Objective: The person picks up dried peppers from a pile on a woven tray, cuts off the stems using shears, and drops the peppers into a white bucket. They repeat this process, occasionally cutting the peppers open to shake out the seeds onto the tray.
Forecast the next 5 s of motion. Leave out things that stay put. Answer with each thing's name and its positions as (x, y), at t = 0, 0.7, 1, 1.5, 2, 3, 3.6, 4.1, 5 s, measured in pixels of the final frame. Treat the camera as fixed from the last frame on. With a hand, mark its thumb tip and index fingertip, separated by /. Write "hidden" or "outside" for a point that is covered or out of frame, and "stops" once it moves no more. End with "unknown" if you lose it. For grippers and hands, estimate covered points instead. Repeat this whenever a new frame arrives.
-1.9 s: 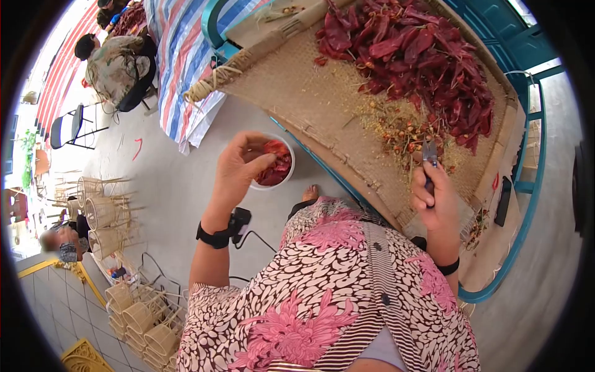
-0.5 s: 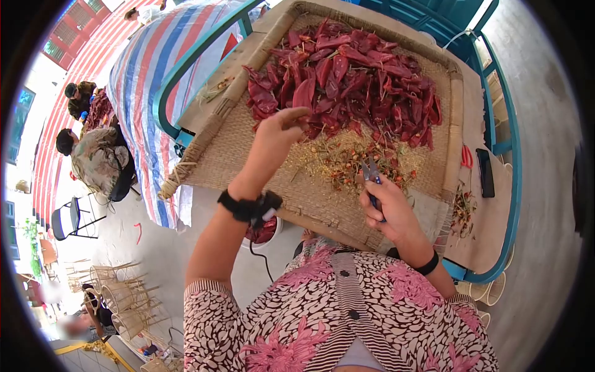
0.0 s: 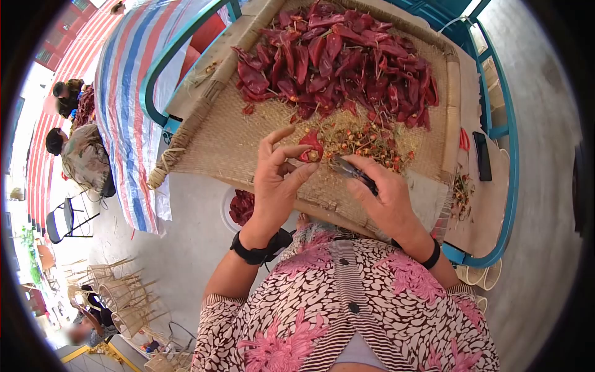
blue-handled metal shears: (353, 172) (360, 181) (365, 181) (365, 180) (360, 182) (359, 175) (358, 178) (351, 180) (351, 175)
dried red pepper: (311, 147) (325, 170) (329, 166) (333, 165) (337, 164) (338, 174) (335, 177) (324, 187) (334, 181)
left hand: (313, 165)/(307, 146) (324, 179)/(326, 164) (328, 178)/(331, 165) (330, 178)/(333, 164) (333, 179)/(338, 170) (330, 166)/(338, 165) (331, 171)/(336, 169) (313, 171)/(319, 166) (329, 178)/(334, 175)
right hand: (350, 183)/(351, 158) (360, 194)/(364, 169) (366, 193)/(368, 170) (365, 192)/(369, 168) (355, 193)/(357, 170) (354, 180)/(353, 174) (355, 182)/(359, 172) (347, 190)/(348, 175) (364, 171)/(348, 179)

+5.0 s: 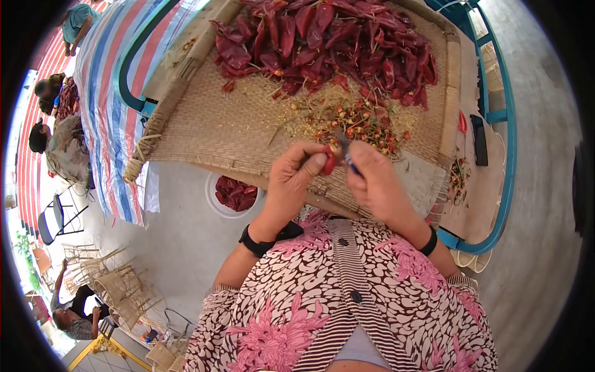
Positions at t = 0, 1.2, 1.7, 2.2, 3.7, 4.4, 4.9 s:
blue-handled metal shears: (347, 153) (340, 157) (364, 144) (364, 144) (347, 150) (353, 154) (336, 159)
dried red pepper: (328, 160) (318, 160) (281, 190) (218, 196) hidden hidden hidden
dried red pepper: hidden hidden hidden hidden (302, 138) (300, 150) (301, 150)
left hand: (323, 156)/(328, 153) (313, 155)/(317, 154) (274, 185)/(279, 181) (226, 195)/(224, 192) (281, 136)/(294, 121) (316, 163)/(305, 125) (298, 159)/(301, 131)
right hand: (361, 149)/(344, 157) (336, 168)/(341, 149) (373, 134)/(355, 145) (371, 136)/(352, 148) (344, 165)/(346, 137) (350, 171)/(352, 141) (342, 175)/(341, 146)

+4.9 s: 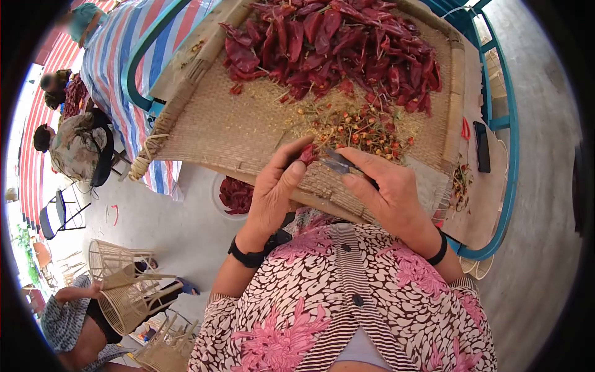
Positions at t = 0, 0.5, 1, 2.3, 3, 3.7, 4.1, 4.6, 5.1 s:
blue-handled metal shears: (341, 165) (335, 171) (336, 173) (344, 170) (364, 184) (399, 174) (400, 165) (386, 170) (396, 142)
dried red pepper: (307, 155) (304, 162) (310, 166) (316, 158) (342, 159) (352, 161) (362, 163) (357, 172) (337, 181)
left hand: (304, 164)/(307, 136) (303, 165)/(305, 151) (308, 167)/(310, 159) (316, 162)/(316, 161) (344, 162)/(332, 164) (350, 156)/(349, 157) (362, 166)/(366, 159) (356, 171)/(357, 177) (335, 186)/(346, 180)
right hand: (347, 180)/(347, 152) (342, 185)/(342, 156) (343, 187)/(341, 160) (347, 184)/(355, 162) (372, 176)/(357, 184) (384, 178)/(374, 161) (377, 166)/(368, 160) (366, 167)/(368, 163) (376, 145)/(384, 140)

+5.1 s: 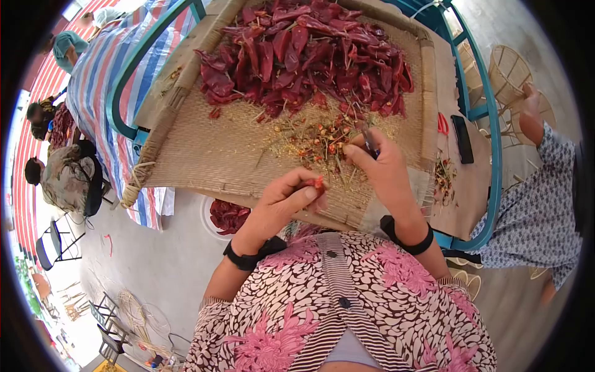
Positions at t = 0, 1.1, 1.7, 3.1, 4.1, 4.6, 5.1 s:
blue-handled metal shears: (369, 142) (368, 86) (347, 161) (333, 165) (357, 161) (356, 159) (342, 177)
dried red pepper: hidden hidden (307, 162) (309, 168) (320, 173) (331, 192) (319, 176)
left hand: (314, 190)/(324, 184) (257, 238)/(262, 222) (308, 157)/(308, 139) (309, 161)/(306, 158) (319, 168)/(323, 161) (327, 184)/(333, 178) (318, 172)/(320, 164)
right hand: (349, 148)/(357, 142) (364, 91)/(374, 89) (332, 168)/(336, 146) (333, 169)/(332, 163) (332, 164)/(333, 154) (334, 164)/(335, 159) (335, 178)/(337, 165)

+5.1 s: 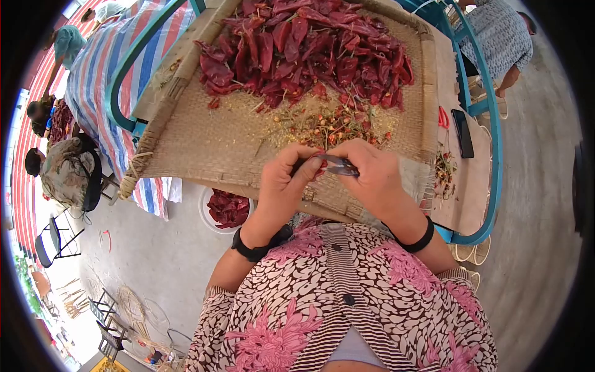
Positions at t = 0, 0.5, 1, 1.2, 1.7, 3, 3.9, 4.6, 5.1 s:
blue-handled metal shears: (341, 166) (349, 145) (346, 153) (332, 166) (364, 118) (312, 102) (337, 134) (309, 161) (311, 159)
dried red pepper: (318, 166) (313, 178) (309, 181) (310, 166) (296, 170) hidden hidden hidden hidden
dried red pepper: hidden hidden hidden hidden hidden (290, 100) (292, 159) (281, 159) (283, 160)
left hand: (317, 162)/(319, 154) (311, 164)/(314, 166) (306, 170)/(310, 168) (305, 158)/(303, 154) (284, 165)/(288, 161) (237, 193)/(232, 180) (303, 167)/(296, 134) (282, 162)/(286, 143) (283, 162)/(279, 154)
right hand: (334, 168)/(336, 155) (330, 165)/(334, 164) (325, 173)/(328, 175) (320, 163)/(325, 156) (357, 131)/(361, 126) (296, 112)/(291, 110) (340, 136)/(326, 144) (310, 177)/(311, 151) (311, 172)/(313, 146)

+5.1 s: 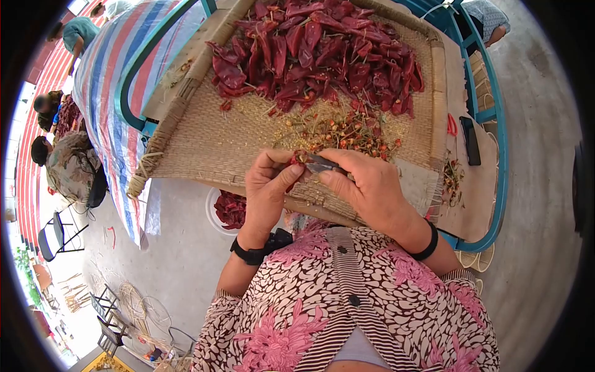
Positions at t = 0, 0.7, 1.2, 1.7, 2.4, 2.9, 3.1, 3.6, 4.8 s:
blue-handled metal shears: (324, 166) (321, 171) (334, 157) (336, 154) (354, 153) (362, 142) (366, 143) (382, 166) (393, 166)
dried red pepper: (297, 166) (304, 168) (305, 152) (318, 167) (299, 182) (214, 211) hidden hidden hidden
left hand: (297, 167)/(293, 159) (303, 172)/(300, 166) (305, 151)/(309, 149) (309, 162)/(316, 162) (299, 184)/(316, 163) (221, 216)/(214, 202) (225, 213)/(219, 196) (294, 88)/(282, 74) (373, 158)/(366, 154)
right hand: (325, 178)/(327, 153) (326, 170)/(320, 172) (327, 159)/(334, 154) (345, 140)/(335, 151) (354, 138)/(338, 144) (359, 141)/(347, 141) (359, 143)/(346, 143) (371, 179)/(361, 175) (405, 173)/(395, 162)

